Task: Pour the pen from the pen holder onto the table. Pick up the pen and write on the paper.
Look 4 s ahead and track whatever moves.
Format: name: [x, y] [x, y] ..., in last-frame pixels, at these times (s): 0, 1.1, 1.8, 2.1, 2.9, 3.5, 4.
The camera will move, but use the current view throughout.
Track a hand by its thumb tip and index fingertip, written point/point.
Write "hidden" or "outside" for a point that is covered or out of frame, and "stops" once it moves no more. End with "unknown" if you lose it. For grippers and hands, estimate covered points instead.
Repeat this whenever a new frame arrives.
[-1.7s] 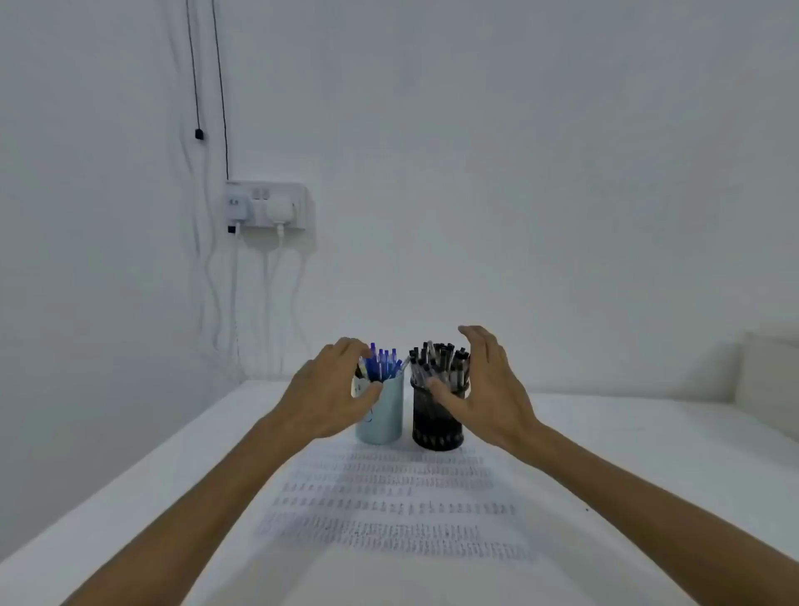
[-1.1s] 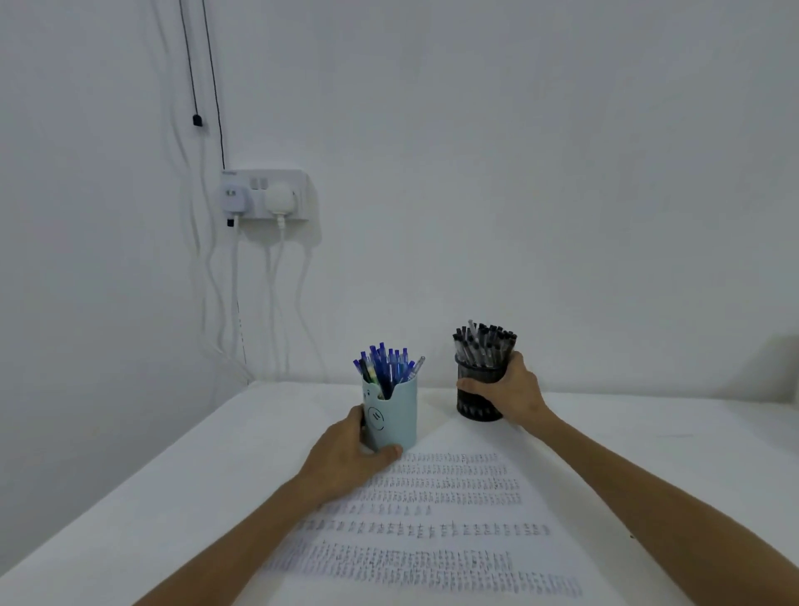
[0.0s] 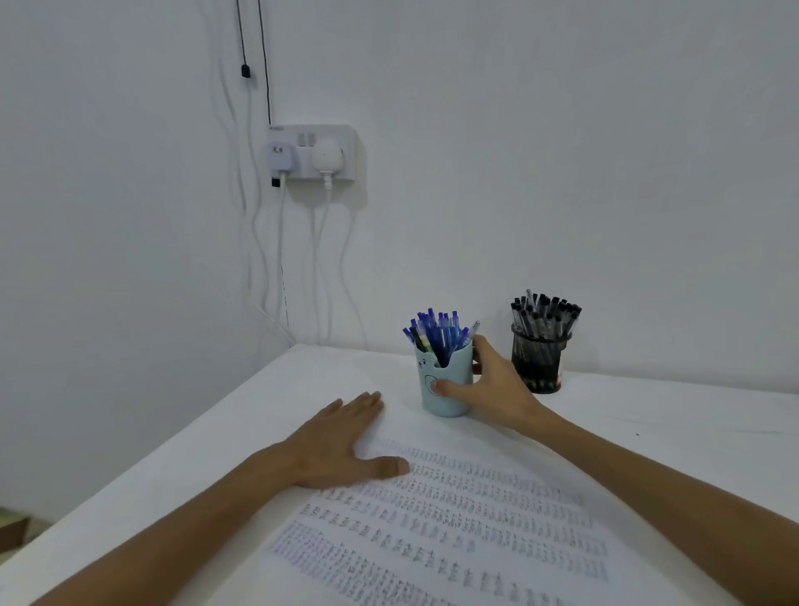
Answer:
light blue pen holder: [446, 380] [439, 367] [398, 350] stops
bunch of mostly blue pens: [441, 336] [391, 408] [391, 413] [391, 412] [385, 415] [409, 419] [409, 419]
blue ballpoint pen: hidden hidden hidden hidden [395, 460] [447, 506] [473, 396]
sheet of paper with handwriting: [443, 525] [443, 525] [443, 525] [443, 525] [505, 546] [555, 583] [560, 605]
left hand: [404, 466]/[385, 395] [386, 431]/[379, 391] [390, 431]/[381, 388] [375, 421]/[382, 387] [391, 454]/[407, 431] [420, 499]/[426, 434] [413, 527]/[425, 434]
right hand: [433, 387]/[453, 345] [464, 377]/[426, 336] [385, 358]/[410, 332] [417, 361]/[435, 329] [431, 447]/[410, 427] [470, 477]/[454, 466] [461, 392]/[474, 427]

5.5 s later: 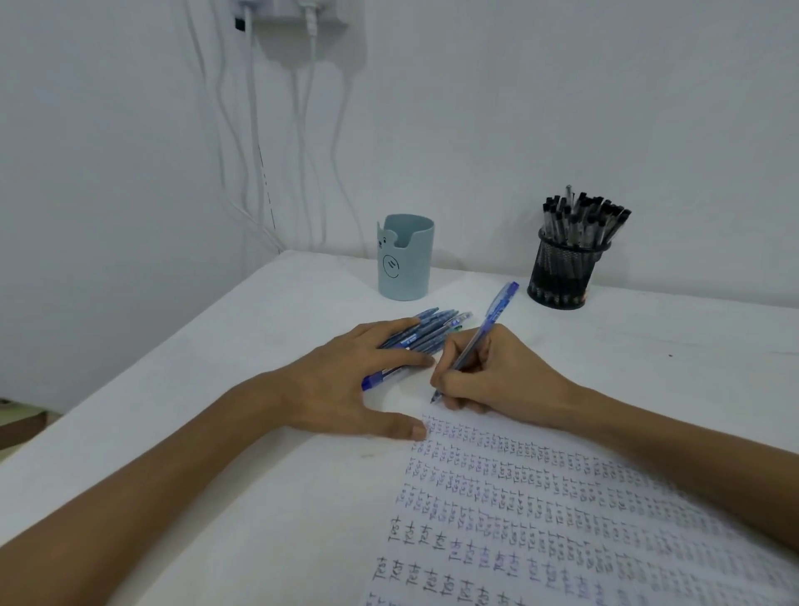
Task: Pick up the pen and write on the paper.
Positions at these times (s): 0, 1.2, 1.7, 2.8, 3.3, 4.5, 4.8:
bunch of mostly blue pens: [419, 337] [419, 337] [419, 337] [415, 359] [425, 353] [418, 352] [418, 352]
blue ballpoint pen: [476, 340] [475, 345] [475, 343] [496, 311] [549, 319] hidden hidden
blue ballpoint pen: hidden hidden hidden hidden [462, 355] [467, 337] [527, 291]
left hand: [422, 435]/[437, 357] [422, 435]/[437, 357] [421, 434]/[436, 358] [424, 436]/[438, 332] [428, 434]/[458, 353] [426, 436]/[451, 362] [424, 435]/[455, 363]
right hand: [437, 381]/[442, 390] [435, 386]/[437, 392] [435, 384]/[438, 389] [461, 304]/[458, 309] [527, 289]/[519, 318] [486, 321]/[484, 315] [498, 304]/[486, 321]

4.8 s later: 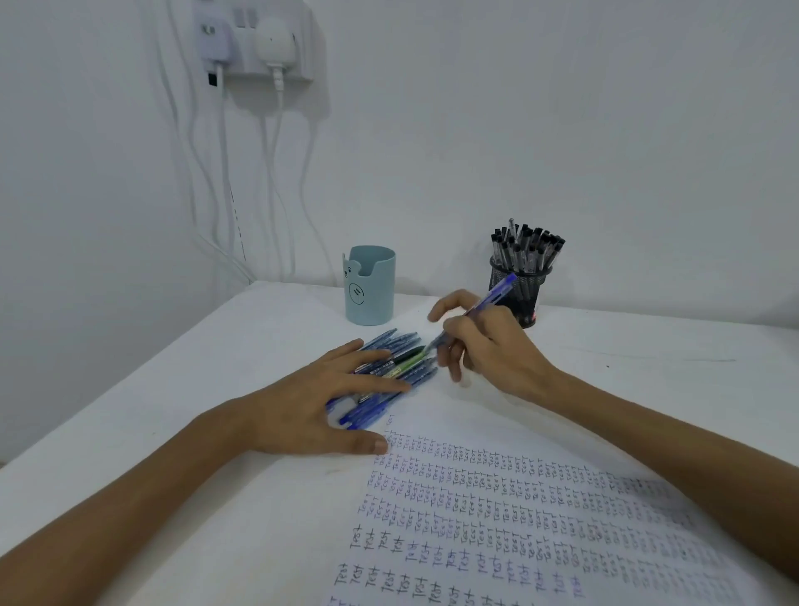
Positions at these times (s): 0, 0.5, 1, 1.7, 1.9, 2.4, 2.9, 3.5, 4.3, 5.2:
blue ballpoint pen: [472, 312] [443, 351] [433, 362] [439, 337] [438, 331] [435, 335] [429, 358] [430, 364] [429, 361] [434, 354]
right hand: [452, 325]/[442, 341] [403, 382]/[407, 391] [403, 403]/[408, 406] [476, 254]/[447, 347] [469, 253]/[438, 345] [424, 311]/[403, 366] [400, 390]/[403, 395] [402, 398]/[404, 404] [401, 394]/[406, 400] [407, 383]/[414, 391]

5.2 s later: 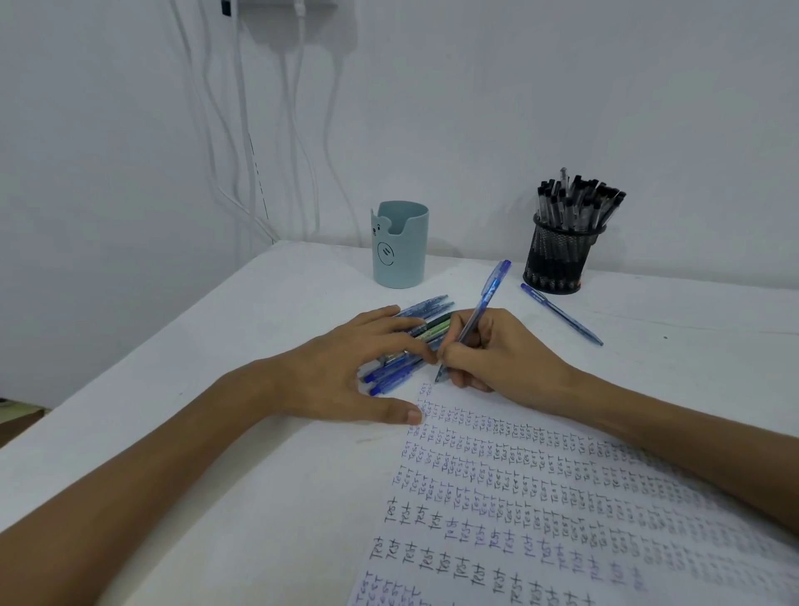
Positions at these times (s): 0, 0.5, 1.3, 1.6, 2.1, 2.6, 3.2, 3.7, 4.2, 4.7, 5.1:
blue ballpoint pen: [474, 320] [495, 306] [571, 315] [555, 311] stops
blue ballpoint pen: hidden hidden hidden hidden [428, 363] [450, 340] [516, 267] [507, 281] [480, 312] [477, 328] [474, 329]
left hand: [419, 419]/[442, 357] [419, 419]/[439, 359] [419, 421]/[442, 356] [419, 419]/[442, 357] [417, 416]/[428, 349] stops
right hand: [442, 350]/[450, 358] [470, 283]/[455, 306] [526, 291]/[549, 290] [496, 295]/[497, 288] [456, 348]/[445, 337] [471, 326]/[454, 317] [488, 259]/[479, 295] [494, 254]/[470, 295] [445, 350]/[447, 351] [440, 369]/[449, 373] [438, 368]/[446, 373]

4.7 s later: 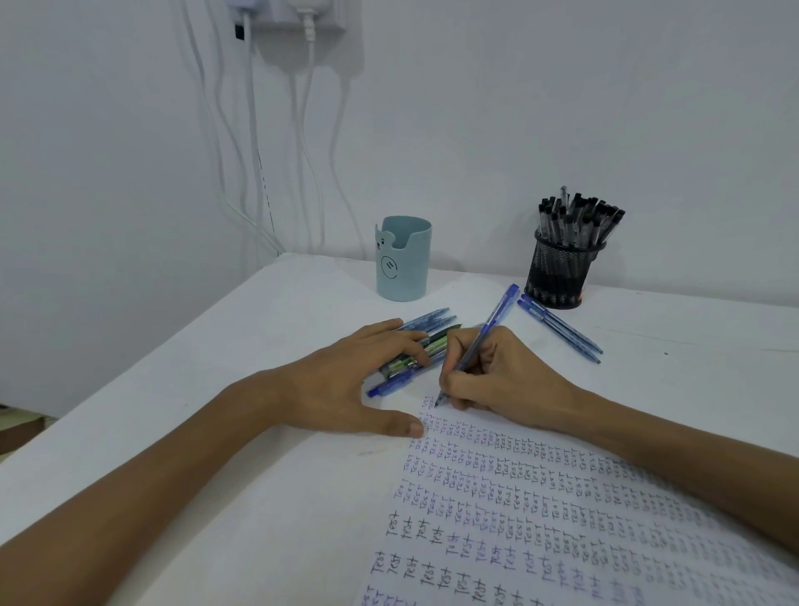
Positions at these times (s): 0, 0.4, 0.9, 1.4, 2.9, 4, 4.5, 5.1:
blue ballpoint pen: [478, 342] [475, 343] [476, 338] [477, 336] [510, 305] hidden [542, 333] [542, 333]
blue ballpoint pen: [402, 377] [402, 377] [402, 377] [402, 377] [402, 377] [425, 372] [448, 374] [517, 326]
left hand: [419, 430]/[431, 357] [417, 429]/[431, 361] [420, 431]/[432, 360] [418, 428]/[432, 361] [422, 431]/[435, 361] [418, 428]/[431, 348] [418, 426]/[435, 353] [420, 430]/[445, 368]
right hand: [442, 382]/[450, 386] [440, 381]/[448, 387] [442, 379]/[453, 384] [443, 379]/[452, 383] [499, 270]/[493, 298] [460, 355]/[448, 343] [467, 359]/[462, 351] [470, 320]/[508, 336]

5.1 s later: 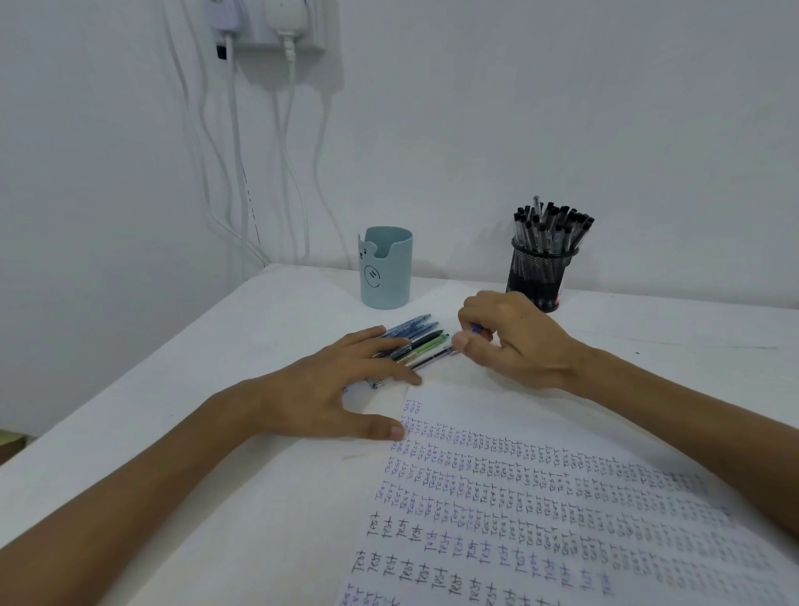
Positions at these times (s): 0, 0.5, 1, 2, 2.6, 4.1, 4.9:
blue ballpoint pen: [478, 330] [474, 312] [456, 341] [451, 344] [452, 342] [521, 303] hidden
left hand: [401, 434]/[425, 373] [400, 433]/[420, 365] [401, 433]/[418, 365] [401, 434]/[415, 390] stops
right hand: [447, 325]/[485, 340] [456, 291]/[446, 332] [426, 383]/[428, 386] [425, 387]/[430, 392] [425, 386]/[433, 389] [517, 279]/[501, 307] [460, 335]/[448, 323]

